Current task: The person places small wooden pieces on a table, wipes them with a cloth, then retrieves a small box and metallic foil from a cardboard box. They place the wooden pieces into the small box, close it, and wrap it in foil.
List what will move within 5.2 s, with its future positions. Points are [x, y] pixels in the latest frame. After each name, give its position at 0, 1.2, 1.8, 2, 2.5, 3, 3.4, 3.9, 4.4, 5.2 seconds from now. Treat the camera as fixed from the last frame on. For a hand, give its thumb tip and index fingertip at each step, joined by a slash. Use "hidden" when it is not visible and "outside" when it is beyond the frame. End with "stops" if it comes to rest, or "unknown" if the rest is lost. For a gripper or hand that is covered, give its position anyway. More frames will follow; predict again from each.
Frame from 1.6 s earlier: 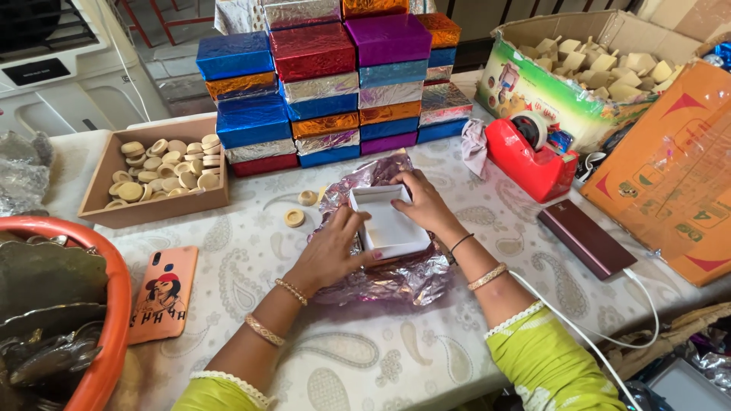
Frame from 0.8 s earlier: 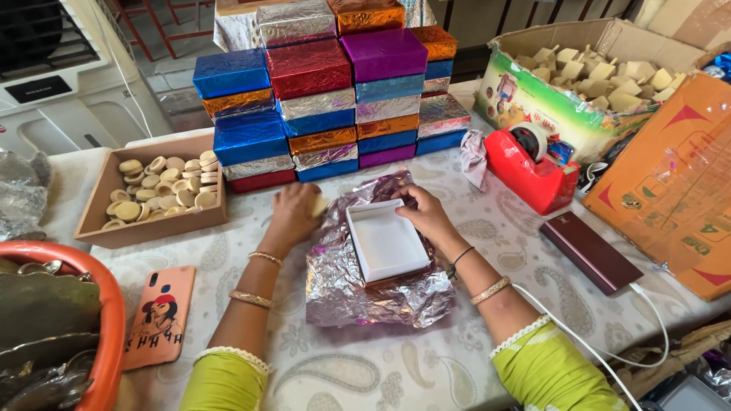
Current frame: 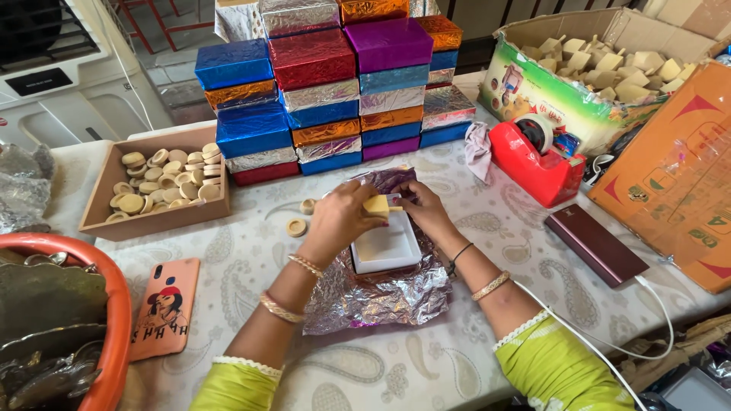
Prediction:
wooden block with peg: hidden hidden [322, 177] [325, 176] [384, 228] [368, 209] [366, 230] [387, 235] [390, 240] [395, 248]
left hand: [385, 227]/[374, 198] [337, 199]/[346, 177] [330, 188]/[317, 167] [338, 192]/[322, 167] [386, 243]/[387, 214] [371, 206]/[359, 198] [377, 212]/[385, 210] [390, 241]/[388, 226] [398, 248]/[395, 233] [399, 261]/[403, 244]

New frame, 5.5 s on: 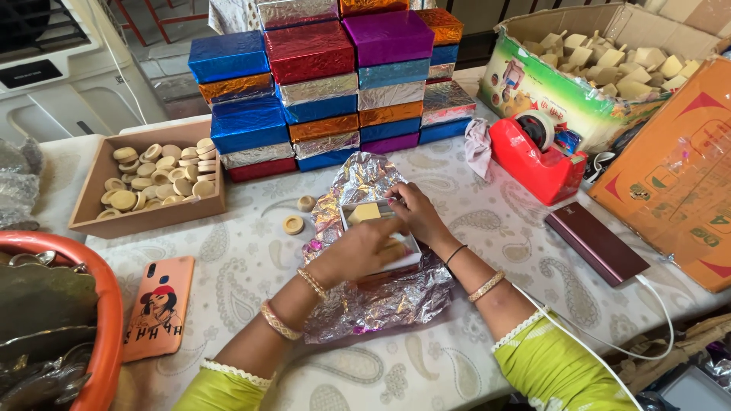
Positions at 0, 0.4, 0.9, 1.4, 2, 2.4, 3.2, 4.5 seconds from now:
round wooden cap: [306, 203] [306, 203] [325, 192] [334, 204] [348, 223] [361, 240] stops
round wooden cap: [294, 224] [294, 224] [294, 224] [294, 224] [294, 224] [297, 222] [383, 208] [390, 226]
left hand: [404, 249]/[401, 231] [308, 201]/[308, 185] [332, 196]/[322, 185] [369, 232]/[362, 229] [367, 240]/[362, 233] [308, 237]/[300, 216] [383, 227]/[382, 195] [349, 218]/[346, 194]

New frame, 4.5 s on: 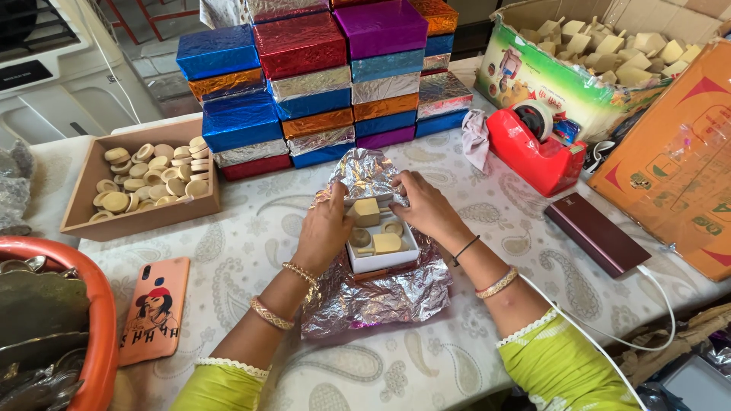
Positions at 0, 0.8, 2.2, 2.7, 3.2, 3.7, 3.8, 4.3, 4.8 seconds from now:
small white box tray: [380, 234] [377, 224] [381, 228] [375, 223] [372, 234] [375, 235] [374, 235] [372, 234] [376, 253]
red and orange printed box lid: [385, 273] [385, 261] [395, 268] [402, 263] [423, 199] [413, 204] [409, 204] [393, 208] [375, 212]
left hand: [346, 216]/[343, 191] [345, 215]/[337, 193] [340, 200]/[335, 199] [331, 190]/[324, 191] [336, 203]/[331, 200] [354, 219]/[345, 197] [356, 220]/[345, 199] [339, 189]/[334, 190] [335, 202]/[340, 187]
right hand: [392, 209]/[395, 189] [396, 186]/[392, 182] [394, 189]/[384, 189] [397, 189]/[385, 193] [417, 168]/[418, 153] [409, 176]/[399, 162] [407, 177]/[399, 168] [398, 183]/[385, 178] [380, 212]/[374, 183]

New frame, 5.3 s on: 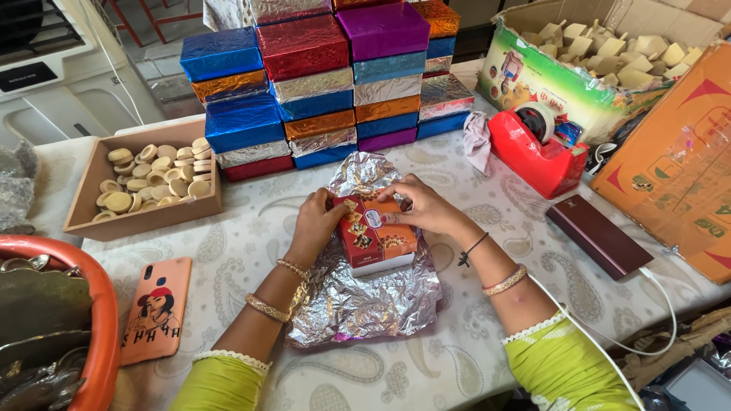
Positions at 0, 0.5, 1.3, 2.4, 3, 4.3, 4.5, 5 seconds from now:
red and orange printed box lid: [376, 229] [375, 230] [378, 232] [386, 233] [382, 231] [376, 223] [369, 243] [379, 229]
pale pink cloth: [476, 139] [476, 139] [476, 139] [476, 129] [439, 166] hidden hidden hidden
left hand: [347, 208]/[334, 204] [347, 216]/[343, 213] [352, 219]/[346, 220] [375, 229]/[378, 205] [366, 214]/[365, 203] [344, 199]/[345, 193] [347, 201]/[350, 203] [357, 211]/[345, 196]
right hand: [383, 226]/[381, 201] [396, 267]/[369, 213] [413, 257]/[387, 223] [451, 163]/[458, 141] [446, 155]/[450, 155] [354, 236]/[351, 209] [361, 231]/[356, 207] [444, 172]/[444, 152]

